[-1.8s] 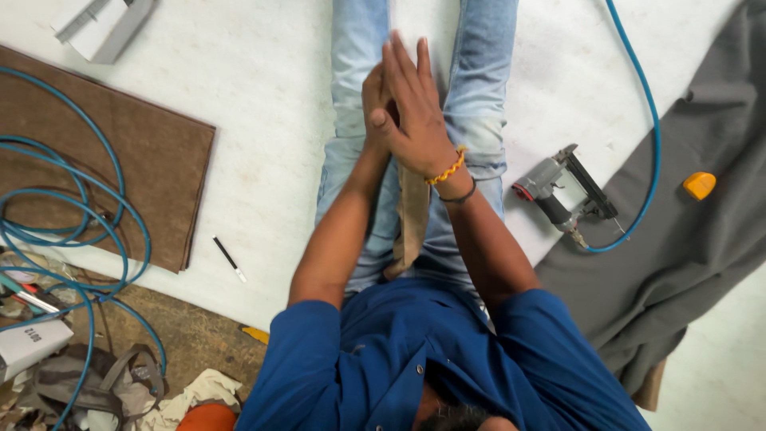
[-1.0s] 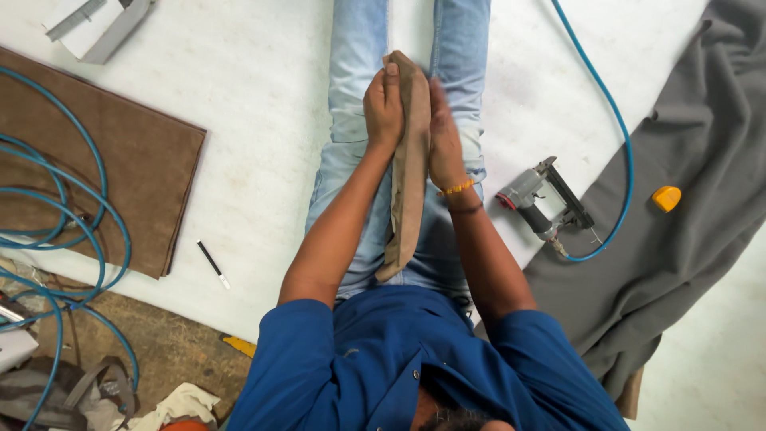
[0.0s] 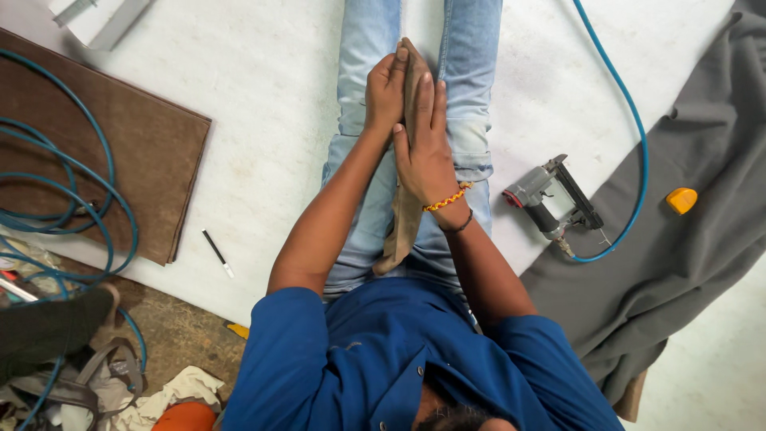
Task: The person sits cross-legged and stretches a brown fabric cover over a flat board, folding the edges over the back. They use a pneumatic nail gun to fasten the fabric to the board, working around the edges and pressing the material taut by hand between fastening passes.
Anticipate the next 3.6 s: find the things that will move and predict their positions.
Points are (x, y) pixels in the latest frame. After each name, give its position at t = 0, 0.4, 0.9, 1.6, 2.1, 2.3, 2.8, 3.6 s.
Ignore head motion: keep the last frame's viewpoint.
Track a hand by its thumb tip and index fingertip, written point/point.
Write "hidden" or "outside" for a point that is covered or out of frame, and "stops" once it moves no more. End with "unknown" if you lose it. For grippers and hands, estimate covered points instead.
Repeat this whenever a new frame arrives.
board wrapped in brown fabric: (407, 162) (396, 153) (391, 159) (438, 161) (444, 160) (440, 159) (440, 170) (436, 158)
left hand: (403, 46)/(418, 67) (383, 52)/(403, 66) (374, 55)/(389, 73) (454, 61)/(448, 78) (452, 57)/(448, 80) (442, 58)/(439, 76) (431, 69)/(438, 86) (432, 51)/(429, 80)
right hand: (399, 128)/(428, 76) (390, 130)/(417, 75) (419, 84)/(397, 67) (558, 169)/(563, 167) (526, 211)/(543, 203) (517, 128)/(501, 111) (447, 65)/(427, 54) (551, 80)/(553, 57)

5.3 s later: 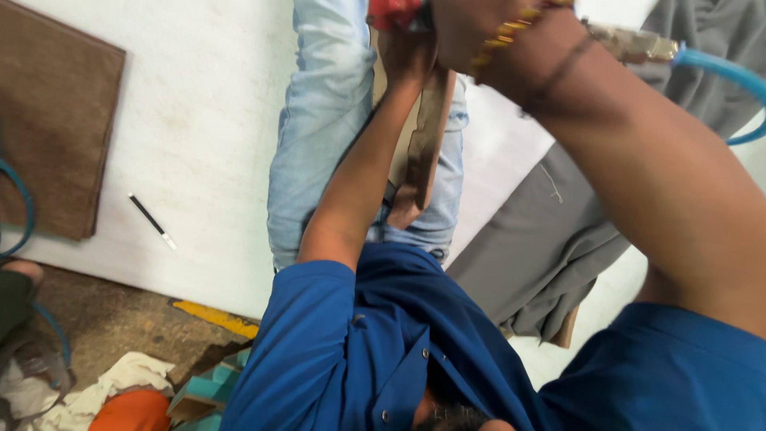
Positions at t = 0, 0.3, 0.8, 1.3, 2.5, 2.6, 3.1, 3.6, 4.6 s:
board wrapped in brown fabric: (426, 120) (421, 108) (386, 104) (369, 109) (409, 118) (406, 122) (414, 114) (428, 121) (411, 111)
grey and red pneumatic nail gun: (479, 14) (562, 117) (513, 163) (526, 157) (526, 157) (526, 157) (516, 145) (442, 57) (531, 157)
left hand: (444, 11)/(431, 14) outside/(418, 14) (372, 19)/(371, 37) (349, 27)/(359, 42) (397, 37)/(396, 47) (406, 35)/(399, 54) (430, 31)/(423, 40) (432, 39)/(426, 37) (420, 30)/(406, 55)
right hand: (453, 41)/(462, 19) (554, 160)/(584, 128) (474, 147)/(480, 137) (394, 93)/(393, 54) (408, 131)/(428, 72) (485, 123)/(491, 98) (501, 167)/(516, 155) (484, 71)/(492, 48) (510, 176)/(537, 154)

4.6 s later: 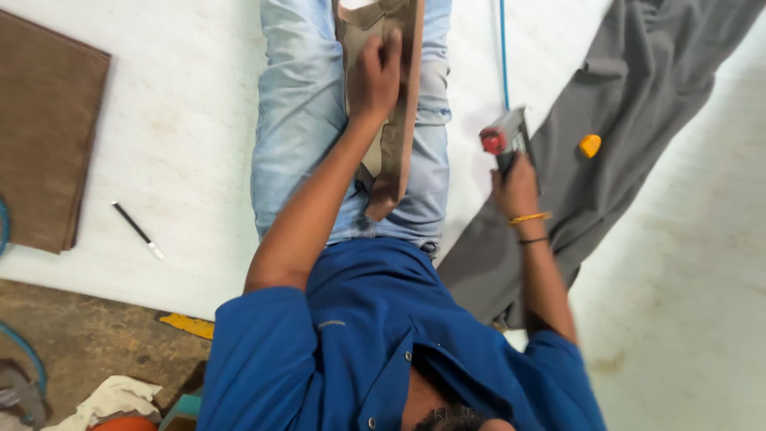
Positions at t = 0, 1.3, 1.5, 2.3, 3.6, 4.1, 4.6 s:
board wrapped in brown fabric: (395, 108) (396, 113) (399, 115) (412, 124) (382, 75) (358, 75) (317, 94)
grey and red pneumatic nail gun: (510, 146) (496, 161) (481, 160) (478, 89) (483, 179) stops
left hand: (400, 30)/(386, 56) (392, 70)/(383, 93) (408, 66)/(388, 91) (424, 59)/(405, 82) (425, 124)/(401, 77) (372, 163)/(353, 97) (328, 159)/(302, 118)
right hand: (491, 169)/(514, 146) (393, 153)/(419, 97) (476, 161)/(487, 159) (496, 125)/(503, 86) (459, 189)/(474, 175) (360, 156)/(340, 128) (329, 5)/outside

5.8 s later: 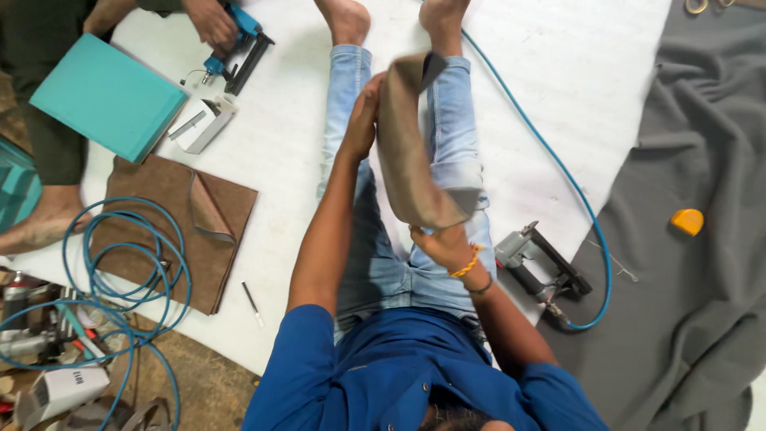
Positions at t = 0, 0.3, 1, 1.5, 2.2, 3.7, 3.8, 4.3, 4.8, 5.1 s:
board wrapped in brown fabric: (409, 144) (409, 210) (437, 224) (439, 224) (425, 225) (384, 229) (383, 229) (383, 223) (376, 235) (378, 234)
grey and red pneumatic nail gun: (539, 268) (539, 268) (539, 268) (539, 268) (539, 268) (539, 268) (531, 262) (545, 252) (405, 178) (410, 185)
left hand: (369, 85)/(393, 73) (399, 140)/(415, 142) (463, 173)/(466, 177) (474, 173)/(472, 178) (404, 167)/(415, 160) (360, 188)/(361, 184) (361, 194)/(361, 189) (362, 186)/(359, 181) (359, 195)/(356, 181) (356, 202)/(355, 183)
right hand: (411, 228)/(421, 192) (407, 263)/(411, 238) (482, 176)/(482, 187) (485, 165)/(489, 186) (451, 162)/(440, 182) (483, 232)/(484, 230) (515, 263)/(527, 265) (536, 279)/(546, 273) (422, 203)/(417, 190) (426, 207)/(416, 192)

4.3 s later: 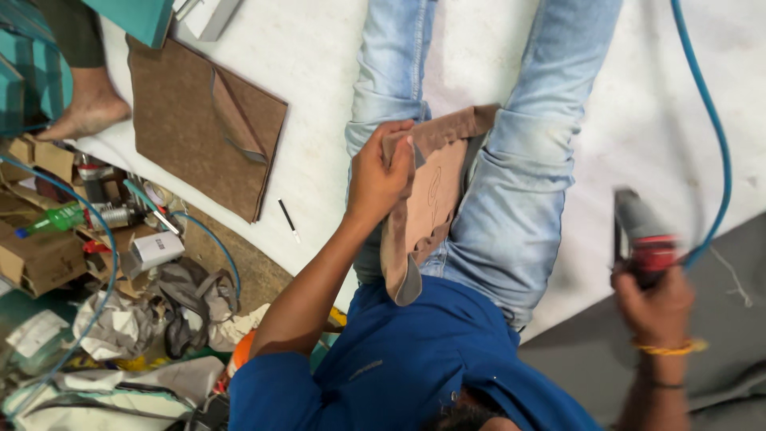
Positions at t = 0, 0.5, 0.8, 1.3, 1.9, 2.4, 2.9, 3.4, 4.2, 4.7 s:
board wrapped in brown fabric: (429, 192) (418, 199) (421, 199) (431, 187) (469, 198) (474, 202) (463, 200) (467, 200) (458, 203) (424, 173)
grey and red pneumatic nail gun: (642, 242) (465, 148) (473, 153) (555, 136) (642, 244) (642, 244) (642, 244) (642, 244) (642, 244) (642, 237)
left hand: (409, 138)/(408, 123) (405, 144)/(405, 119) (400, 152)/(403, 122) (416, 133)/(355, 97) (487, 213)/(453, 132) (487, 222)/(460, 135) (469, 228)/(451, 136) (463, 201)/(459, 127) (468, 163)/(460, 108) (398, 157)/(393, 105)
right hand: (613, 268)/(629, 265) (485, 184)/(483, 162) (490, 187)/(482, 159) (542, 181)/(570, 145) (593, 194)/(591, 191) (519, 124)/(495, 131) (509, 127)/(512, 128) (519, 121)/(490, 139) (494, 114)/(470, 130) (619, 188)/(625, 199)

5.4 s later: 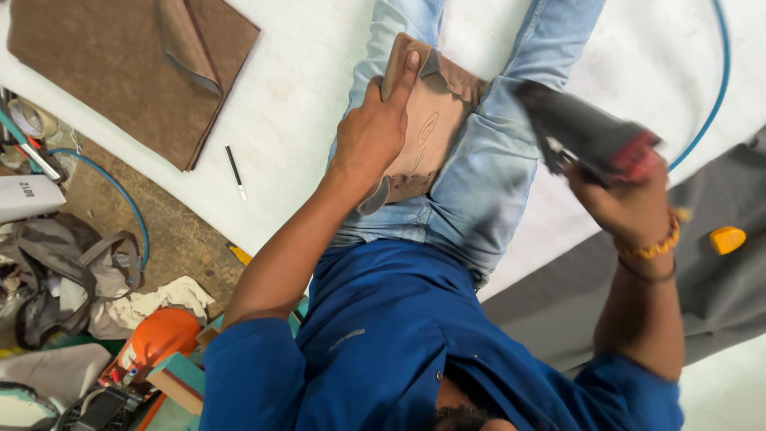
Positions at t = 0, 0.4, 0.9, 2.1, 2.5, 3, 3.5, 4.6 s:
board wrapped in brown fabric: (421, 126) (419, 124) (422, 121) (447, 138) (441, 132) (441, 138) (422, 124) (417, 115)
grey and red pneumatic nail gun: (589, 134) (448, 79) (510, 70) (572, 215) (576, 225) (576, 225) (574, 221) (455, 143)
left hand: (399, 109)/(411, 56) (396, 118)/(408, 74) (402, 106)/(397, 49) (444, 187)/(428, 102) (440, 174)/(431, 84) (436, 161)/(449, 87) (396, 136)/(412, 90) (396, 138)/(410, 120)
right hand: (574, 178)/(590, 154) (480, 120)/(480, 91) (517, 108)/(525, 95) (549, 208)/(557, 206) (459, 115)/(449, 115) (452, 121)/(443, 130) (544, 183)/(551, 193) (466, 176)/(464, 154)

